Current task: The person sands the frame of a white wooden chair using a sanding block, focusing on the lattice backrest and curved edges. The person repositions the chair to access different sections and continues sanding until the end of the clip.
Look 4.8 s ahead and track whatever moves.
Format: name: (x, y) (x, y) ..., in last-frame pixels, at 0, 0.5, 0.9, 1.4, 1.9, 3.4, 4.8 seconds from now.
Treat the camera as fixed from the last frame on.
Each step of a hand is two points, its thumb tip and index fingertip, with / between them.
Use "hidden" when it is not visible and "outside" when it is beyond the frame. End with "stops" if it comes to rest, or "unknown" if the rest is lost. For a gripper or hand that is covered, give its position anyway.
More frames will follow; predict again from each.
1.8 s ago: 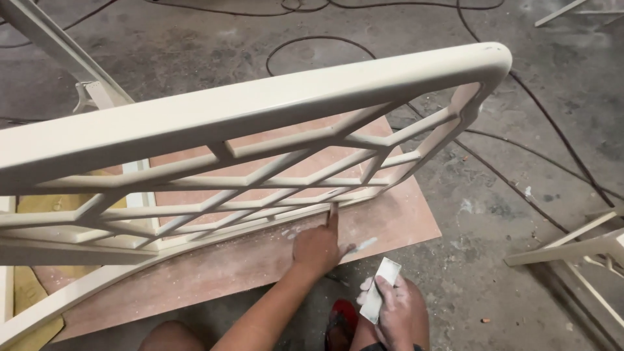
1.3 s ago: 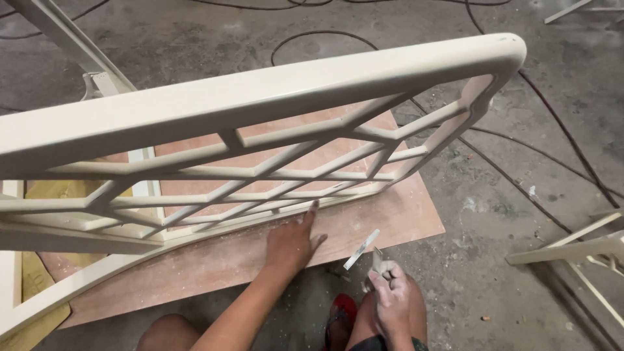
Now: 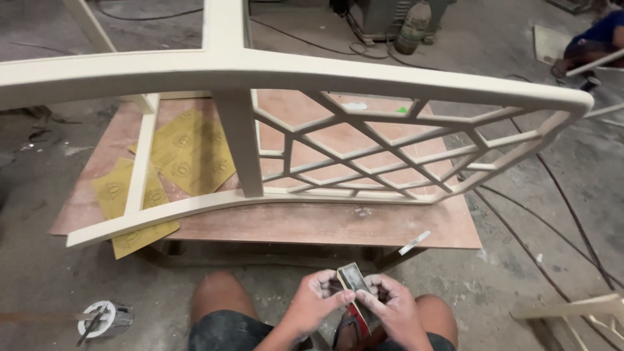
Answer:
folded sandpaper sanding block: (355, 287) (340, 294) (339, 300) (343, 299) (357, 297) (378, 211) (402, 206)
left hand: (355, 295)/(355, 284) (356, 295)/(350, 282) (339, 291)/(335, 301) (335, 277)/(330, 283) (360, 333)/(343, 299) (197, 15)/(175, 9) (185, 24)/(173, 37)
right hand: (358, 292)/(360, 288) (354, 302)/(364, 300) (357, 301)/(362, 300) (353, 299)/(364, 303) (358, 301)/(357, 295) (374, 215)/(379, 201) (399, 208)/(400, 207)

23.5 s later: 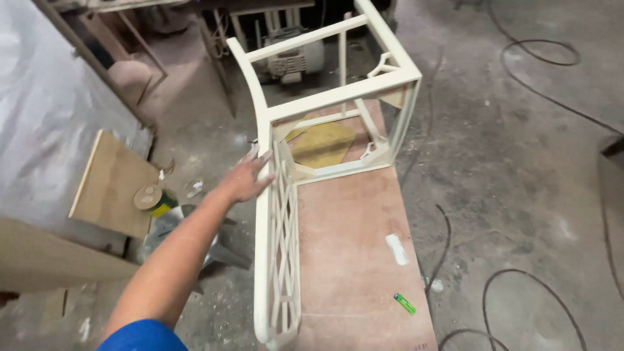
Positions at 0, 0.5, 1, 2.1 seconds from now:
white wooden lattice-back chair: (307, 151) (307, 151) (307, 151) (328, 121)
left hand: (275, 174)/(267, 154) (271, 304)/(238, 273) (273, 345)/(228, 328) (282, 232)/(271, 253)

